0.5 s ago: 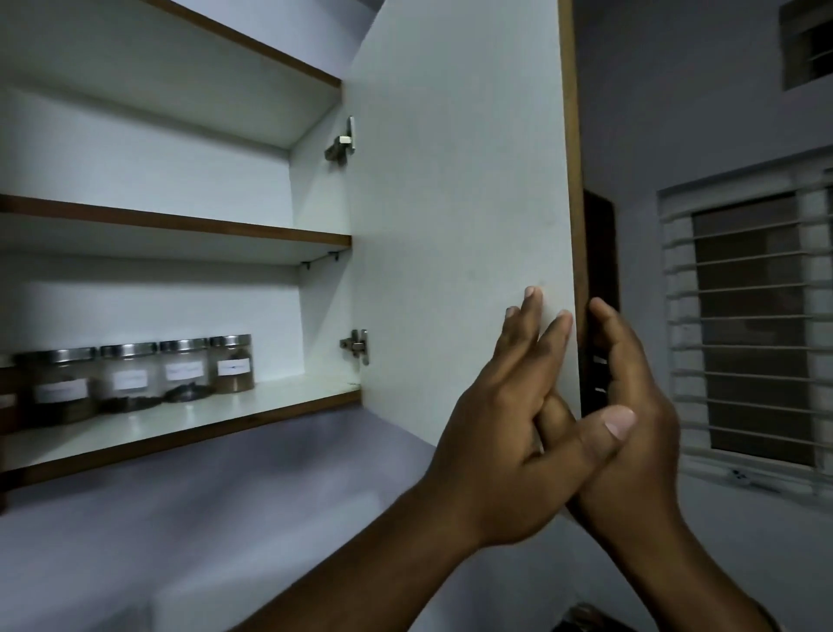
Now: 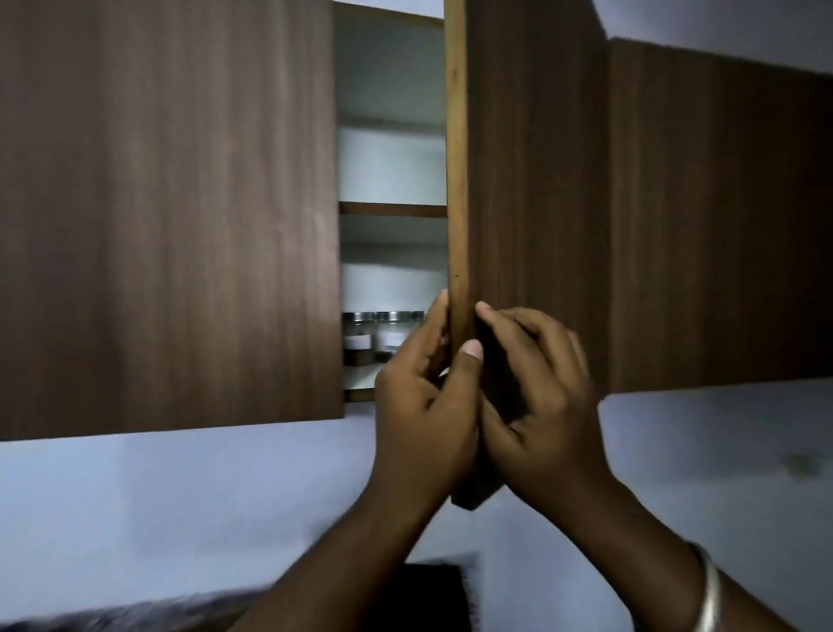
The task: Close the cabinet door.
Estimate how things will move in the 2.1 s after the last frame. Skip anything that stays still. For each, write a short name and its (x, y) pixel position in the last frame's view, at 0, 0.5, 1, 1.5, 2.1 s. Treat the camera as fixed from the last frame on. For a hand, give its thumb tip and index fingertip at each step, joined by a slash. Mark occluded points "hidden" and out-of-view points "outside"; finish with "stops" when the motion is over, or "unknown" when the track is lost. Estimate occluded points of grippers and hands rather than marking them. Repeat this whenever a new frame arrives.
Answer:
wooden cabinet door: (536, 222) (498, 211) (490, 222) stops
left hand: (470, 344)/(455, 289) (336, 335)/(334, 300) (323, 357)/(307, 311) (323, 355)/(307, 309) (328, 338)/(317, 286)
right hand: (480, 371)/(489, 307) (365, 348)/(378, 303) (378, 339)/(382, 296) (377, 338)/(380, 295) (352, 336)/(375, 282)

